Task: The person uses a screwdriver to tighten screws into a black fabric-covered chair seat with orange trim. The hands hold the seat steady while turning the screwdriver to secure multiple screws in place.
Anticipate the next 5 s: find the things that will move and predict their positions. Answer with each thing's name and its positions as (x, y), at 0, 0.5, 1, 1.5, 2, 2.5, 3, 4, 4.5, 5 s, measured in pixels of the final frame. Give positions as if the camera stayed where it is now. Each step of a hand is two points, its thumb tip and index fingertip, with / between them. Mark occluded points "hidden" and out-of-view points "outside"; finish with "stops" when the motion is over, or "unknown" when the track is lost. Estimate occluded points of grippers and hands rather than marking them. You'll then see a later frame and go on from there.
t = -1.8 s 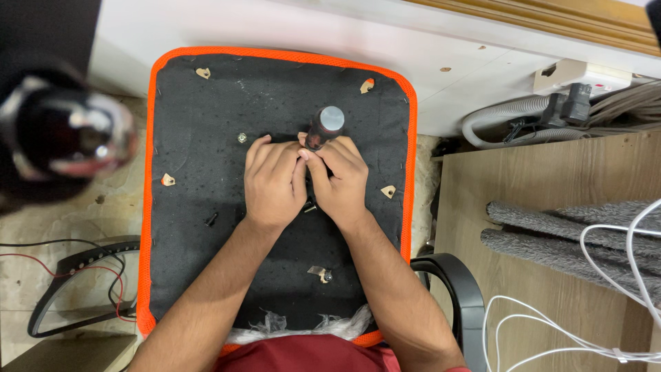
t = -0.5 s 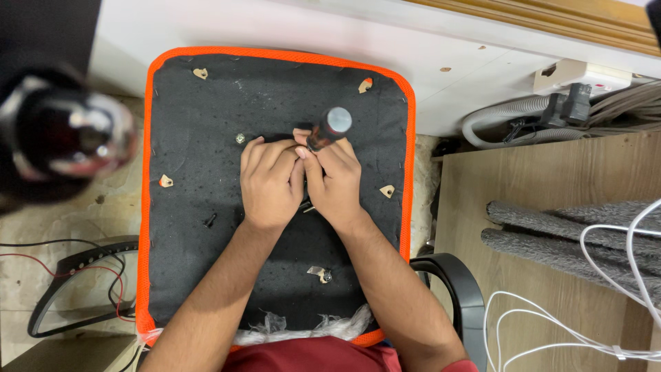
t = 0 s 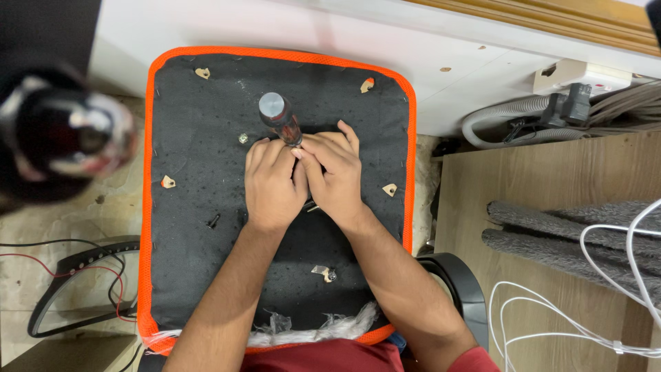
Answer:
red and black screwdriver: (283, 123) (290, 121) (293, 119) (265, 110) (270, 122) (267, 121) (239, 164) (342, 156) (342, 182) (411, 173)
left hand: (301, 155)/(298, 151) (303, 155)/(300, 147) (304, 153)/(300, 146) (302, 154)/(299, 147) (313, 155)/(308, 148) (313, 162)/(306, 140) (311, 168)/(298, 146) (302, 155)/(296, 142) (304, 154)/(303, 133) (311, 156)/(307, 144)
right hand: (298, 150)/(293, 143) (297, 151)/(301, 146) (297, 147)/(306, 145) (297, 145)/(298, 139) (313, 145)/(313, 139) (320, 150)/(311, 143) (317, 159)/(306, 149) (304, 155)/(301, 152) (309, 154)/(309, 153) (352, 158)/(350, 149)

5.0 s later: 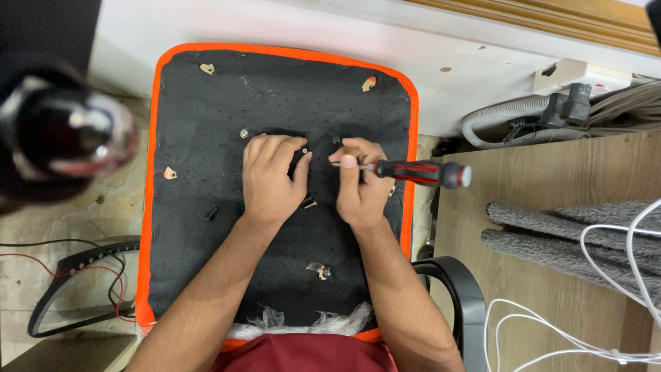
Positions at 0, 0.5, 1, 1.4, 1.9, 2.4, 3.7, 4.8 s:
red and black screwdriver: (407, 170) (412, 152) (381, 152) (359, 136) (356, 99) (374, 134) (363, 117) (364, 112)
left hand: (307, 153)/(304, 141) (334, 168)/(333, 150) (333, 169)/(327, 138) (332, 176)/(329, 139) (337, 177)/(335, 143) stops
right hand: (348, 155)/(346, 146) (363, 141)/(355, 154) (342, 140)/(342, 142) (328, 134)/(333, 136) (336, 129)/(338, 120) (365, 136)/(392, 99) (379, 112)/(384, 93) (383, 107)/(379, 83)

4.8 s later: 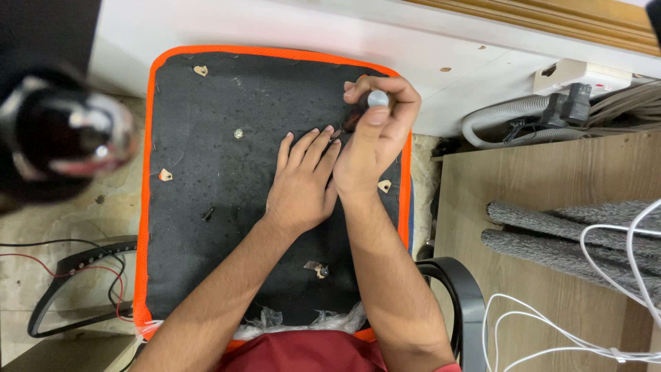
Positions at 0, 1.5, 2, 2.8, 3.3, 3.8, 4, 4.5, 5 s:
right hand: (379, 107)/(375, 83) (368, 109)/(371, 87) (383, 105)/(368, 87) (389, 111)/(360, 96) (401, 111)/(373, 90) (379, 107)/(378, 92) (410, 109)/(371, 91) (390, 103)/(386, 88) (407, 111)/(366, 93)

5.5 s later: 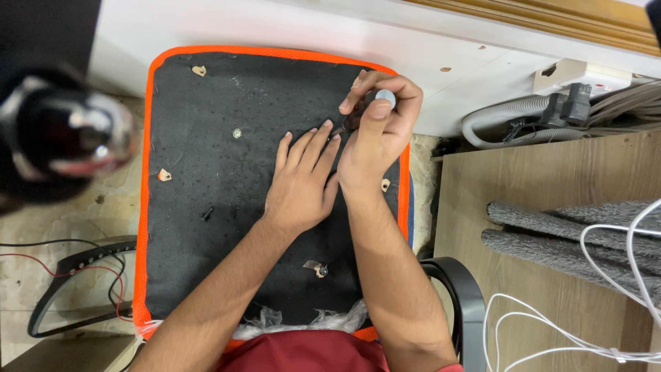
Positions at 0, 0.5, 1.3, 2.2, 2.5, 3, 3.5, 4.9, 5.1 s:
red and black screwdriver: (365, 112) (367, 122) (371, 131) (346, 123) (357, 122) (359, 121) (369, 129) (398, 157) (399, 156)
left hand: (337, 177)/(335, 137) (331, 177)/(332, 140) (335, 136)/(334, 132) (329, 135)/(325, 135) (331, 137)/(332, 134) (331, 138)/(330, 134) (332, 136)/(331, 134) (336, 141)/(327, 132) (333, 144)/(329, 132)
right hand: (384, 110)/(376, 88) (342, 128)/(350, 106) (340, 133)/(346, 108) (331, 134)/(327, 126) (335, 130)/(331, 125) (336, 130)/(329, 125) (336, 129)/(331, 126) (359, 128)/(347, 122) (358, 128)/(345, 122)

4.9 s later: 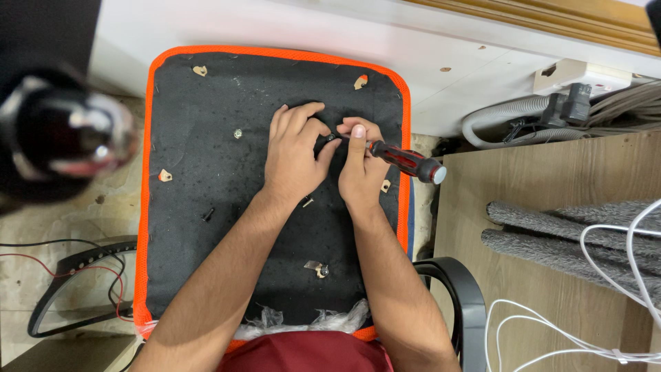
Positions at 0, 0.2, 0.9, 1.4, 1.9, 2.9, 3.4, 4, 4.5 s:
red and black screwdriver: (398, 157) (398, 156) (406, 152) stops

